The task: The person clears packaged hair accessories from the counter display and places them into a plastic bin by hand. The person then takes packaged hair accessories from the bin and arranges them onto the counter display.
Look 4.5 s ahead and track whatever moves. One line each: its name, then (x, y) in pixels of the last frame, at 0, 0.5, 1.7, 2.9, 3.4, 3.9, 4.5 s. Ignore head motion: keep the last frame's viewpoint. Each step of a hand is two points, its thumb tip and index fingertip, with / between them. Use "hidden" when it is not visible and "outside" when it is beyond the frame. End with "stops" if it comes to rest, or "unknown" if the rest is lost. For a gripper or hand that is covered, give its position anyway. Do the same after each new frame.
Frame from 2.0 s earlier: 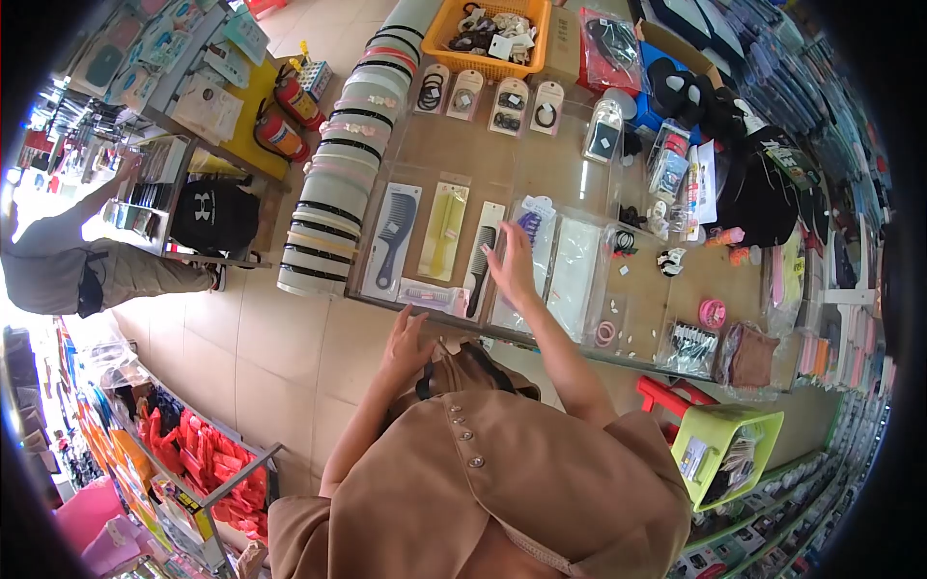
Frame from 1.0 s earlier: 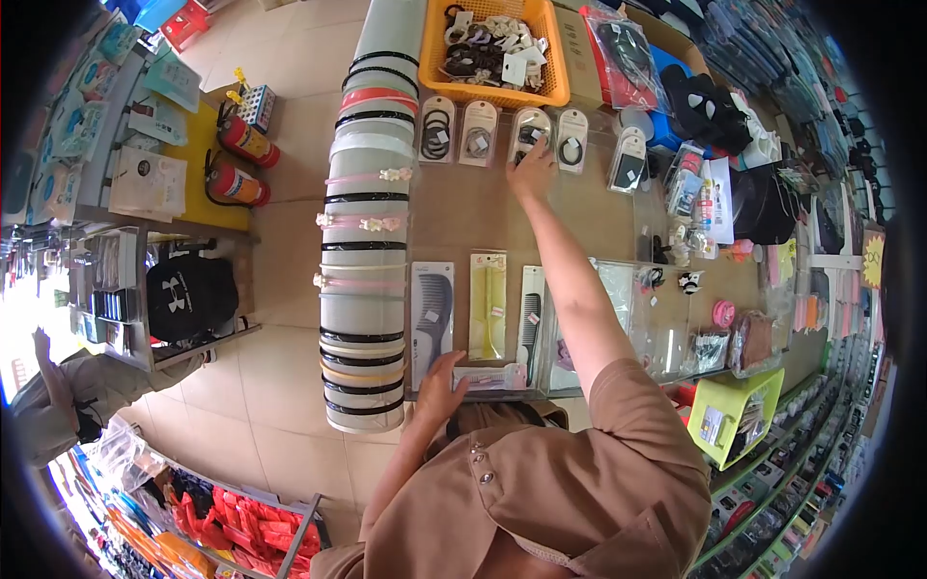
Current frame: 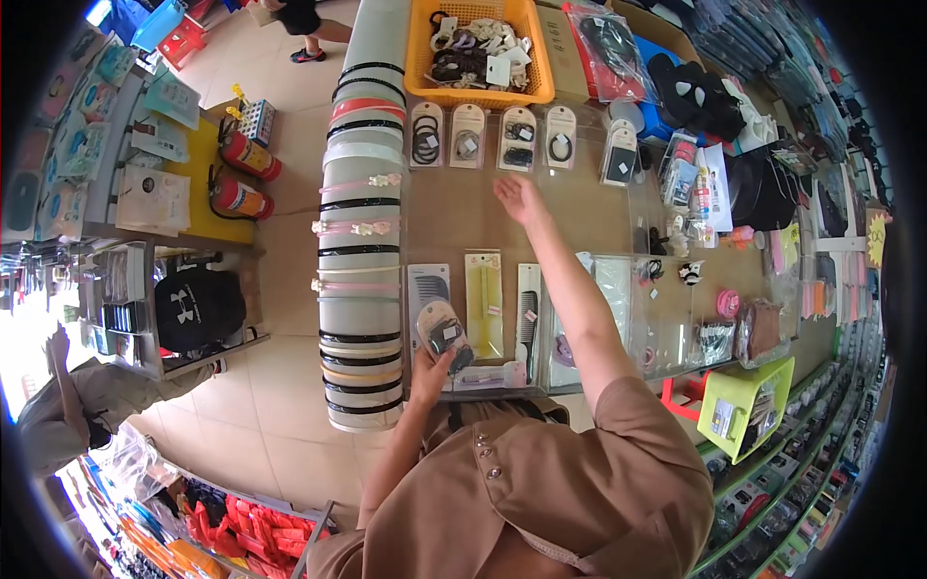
stack of packaged black hair ties: (445, 334) (435, 329) (437, 332) (605, 420) (625, 440) (693, 465) (738, 459)
left hand: (451, 350)/(452, 340) (446, 344)/(446, 336) (448, 344)/(447, 335) (589, 420)/(588, 406) (602, 439)/(604, 428) (671, 462)/(668, 453) (718, 456)/(716, 450)
right hand: (507, 172)/(503, 173) (512, 166)/(512, 165) (449, 213)/(449, 202) (589, 426)/(597, 402) (602, 451)/(614, 432) (667, 470)/(676, 458) (714, 464)/(719, 458)

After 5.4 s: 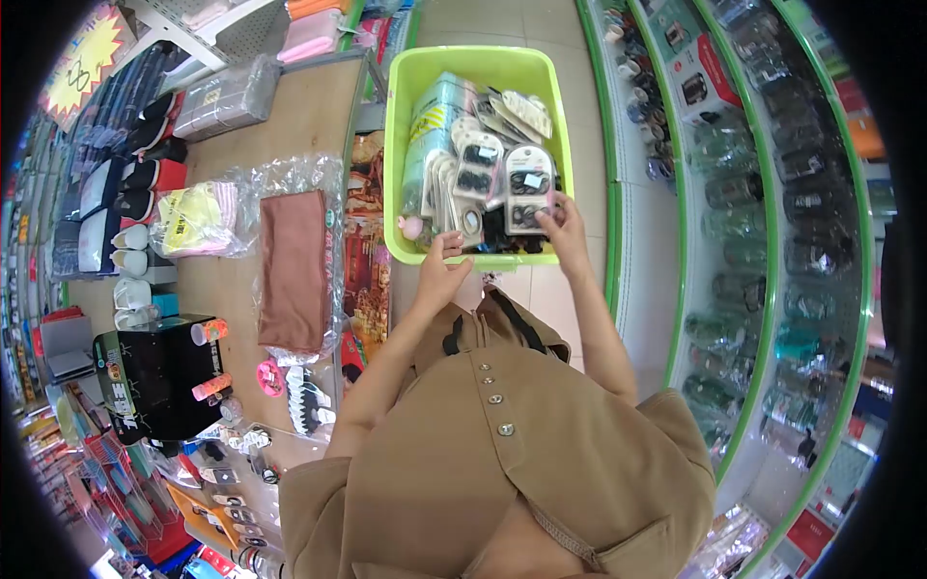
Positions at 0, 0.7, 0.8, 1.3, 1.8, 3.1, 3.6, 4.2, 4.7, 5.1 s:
stack of packaged black hair ties: (527, 190) (528, 131) (529, 131) (539, 141) (518, 178) hidden hidden hidden hidden hidden
left hand: (471, 260)/(459, 234) (486, 227)/(458, 181) (486, 228)/(457, 182) (477, 251)/(437, 213) (449, 339)/(407, 323) (413, 389)/(388, 384) (326, 533)/(271, 551) unknown
right hand: (537, 215)/(548, 196) (518, 162)/(525, 125) (518, 163)/(526, 127) (531, 163)/(542, 134) (454, 290)/(434, 267) (447, 279)/(426, 265) (441, 268)/(423, 246) (441, 281)/(438, 263) (350, 393)/(334, 389) (310, 459)/(292, 459)

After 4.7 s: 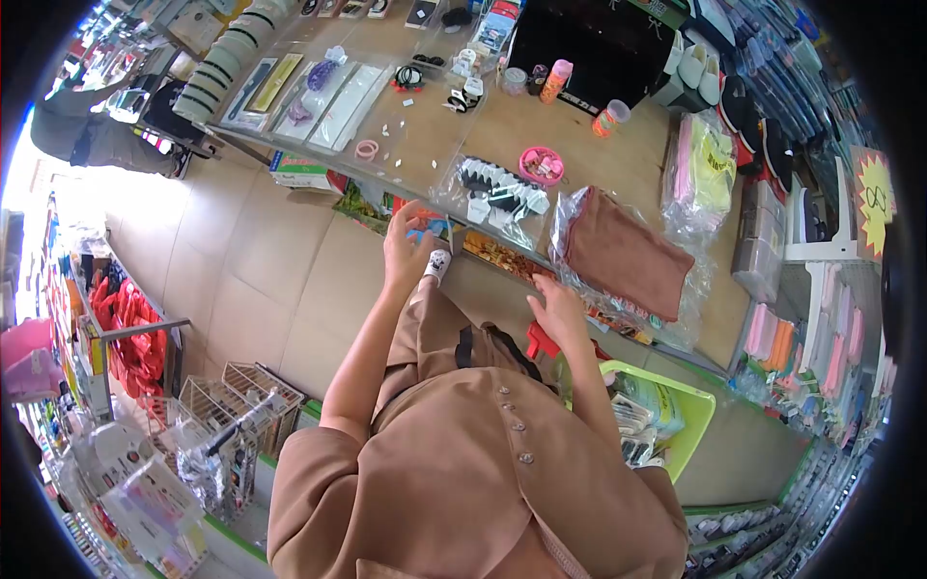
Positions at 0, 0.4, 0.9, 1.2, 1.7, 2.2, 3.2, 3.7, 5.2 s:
bunch of small carded hair clips: (465, 64) (465, 64) (465, 64) (465, 64) (465, 64) (465, 64) (465, 64) (462, 64) (445, 48)
left hand: (427, 235)/(415, 203) (438, 119)/(434, 96) (462, 108)/(458, 104) (467, 103)/(462, 90) (471, 107)/(463, 88) (444, 158)/(437, 129) (450, 128)/(435, 96) (409, 163)/(407, 129) (429, 42)/(452, 35)
right hand: (531, 298)/(538, 276) (446, 175)/(452, 148) (441, 190)/(449, 166) (442, 185)/(450, 164) (440, 194)/(447, 172) (459, 204)/(467, 184) (451, 193)/(459, 173) (459, 65)/(462, 51) (463, 47)/(459, 38)

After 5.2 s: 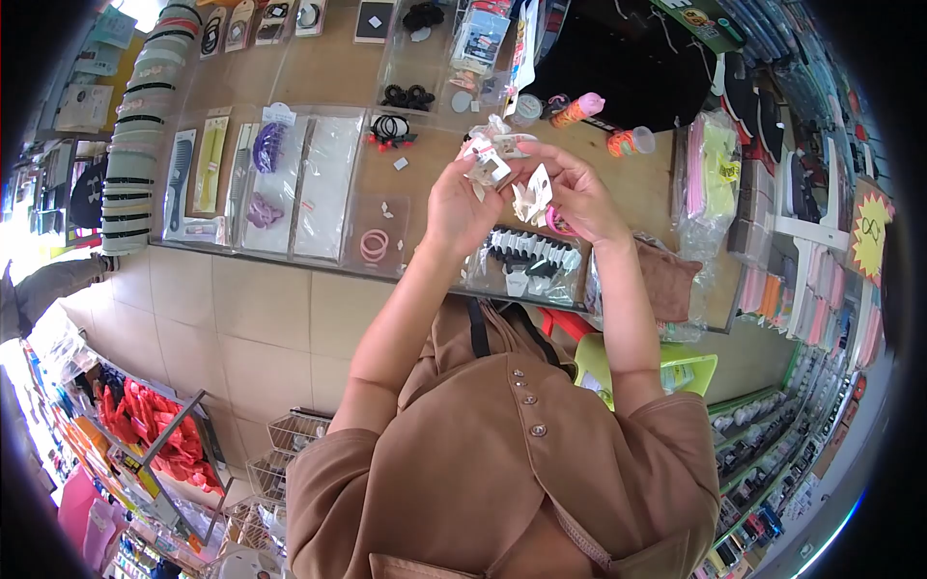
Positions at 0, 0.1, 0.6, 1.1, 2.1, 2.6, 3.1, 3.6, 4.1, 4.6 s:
bunch of small carded hair clips: (491, 155) (488, 158) (475, 168) (469, 173) (413, 255) (415, 251) (421, 249) (420, 253) (514, 258) (608, 387)
cream hair clip on a white card: (533, 195) (534, 200) (530, 194) (541, 177) (458, 73) (460, 69) (460, 69) (460, 69) hidden hidden
left hand: (471, 155)/(499, 134) (465, 159)/(498, 135) (442, 170)/(482, 132) (431, 173)/(474, 121) (386, 249)/(402, 225) (385, 244)/(406, 221) (392, 243)/(412, 219) (390, 248)/(410, 224) (495, 241)/(519, 232) (618, 370)/(625, 372)
right hand: (539, 185)/(518, 149) (542, 187)/(520, 153) (542, 183)/(529, 151) (552, 172)/(539, 140) (464, 74)/(466, 54) (470, 65)/(471, 56) (491, 90)/(489, 87) (482, 96)/(477, 86) (513, 299)/(542, 244) (596, 396)/(631, 382)

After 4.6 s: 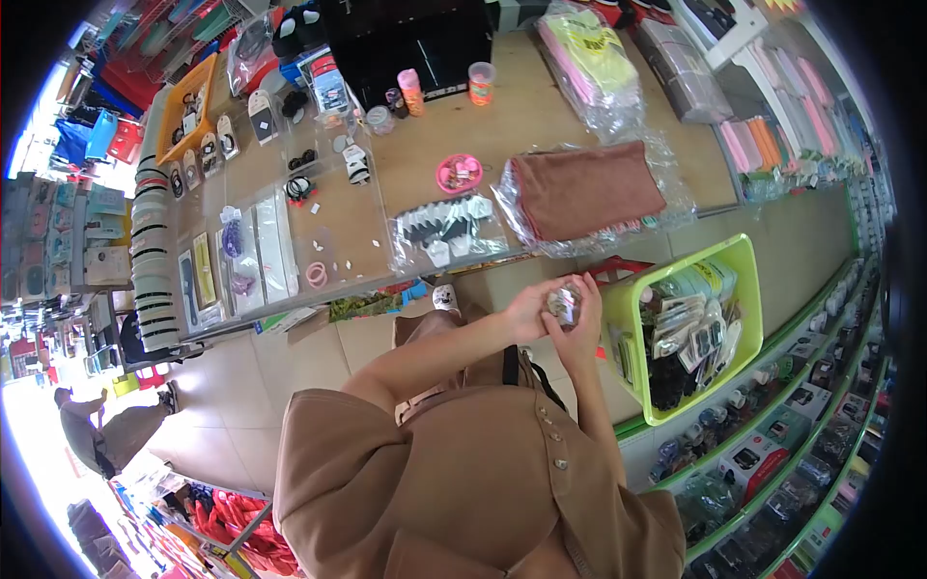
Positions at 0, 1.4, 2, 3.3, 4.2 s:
pack of black hair ties: hidden (713, 337) (713, 337) (715, 338) (690, 357)
bunch of small carded hair clips: (563, 304) (701, 338) (711, 372) hidden (712, 373)
left hand: (559, 277)/(577, 278) (674, 319)/(670, 317) (675, 335)/(677, 320) (661, 350)/(662, 330) (686, 358)/(686, 345)
right hand: (546, 317)/(577, 281) (693, 334)/(694, 333) (703, 374)/(718, 373) (706, 339)/(729, 339) (691, 372)/(701, 356)

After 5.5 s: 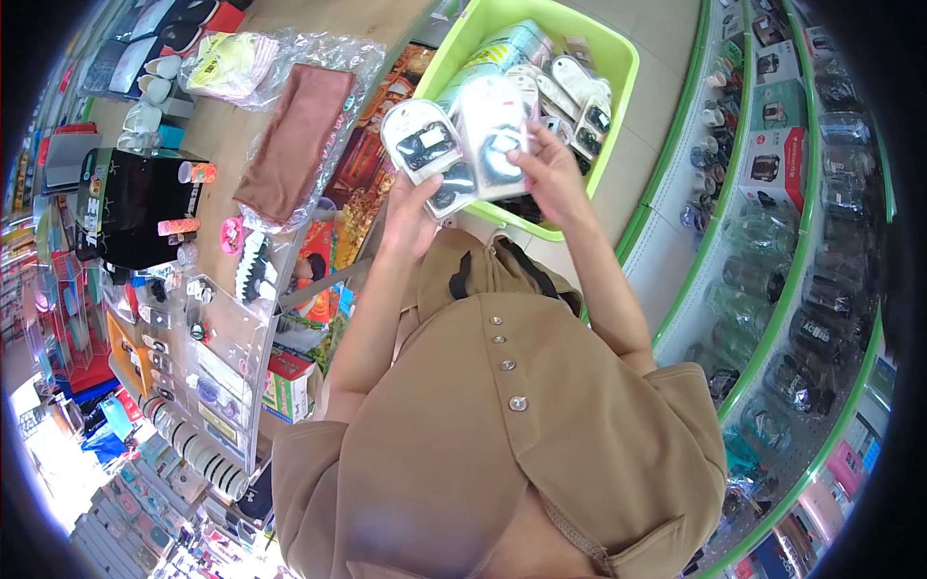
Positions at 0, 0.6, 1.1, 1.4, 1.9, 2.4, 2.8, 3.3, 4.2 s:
pack of black hair ties: (430, 156) (376, 237) (309, 378) (291, 449) (290, 501) (235, 495) (203, 467) (187, 462) (191, 445)
pack of blue-grey hair ties: (495, 139) (419, 232) (325, 383) (295, 452) (279, 495) (224, 487) (194, 457) (178, 459) (167, 419)
left hand: (439, 177)/(434, 148) (422, 265)/(391, 233) (350, 395)/(311, 368) (317, 456)/(292, 440) (295, 496)/(290, 493) (233, 489)/(234, 487) (206, 473)/(202, 464) (192, 470)/(185, 458) (192, 452)/(190, 443)
right hand: (510, 155)/(512, 126) (437, 243)/(428, 215) (351, 384)/(337, 356) (313, 450)/(298, 436) (287, 491)/(278, 483) (229, 484)/(225, 478) (198, 454)/(196, 448) (184, 458)/(181, 450) (171, 419)/(171, 410)

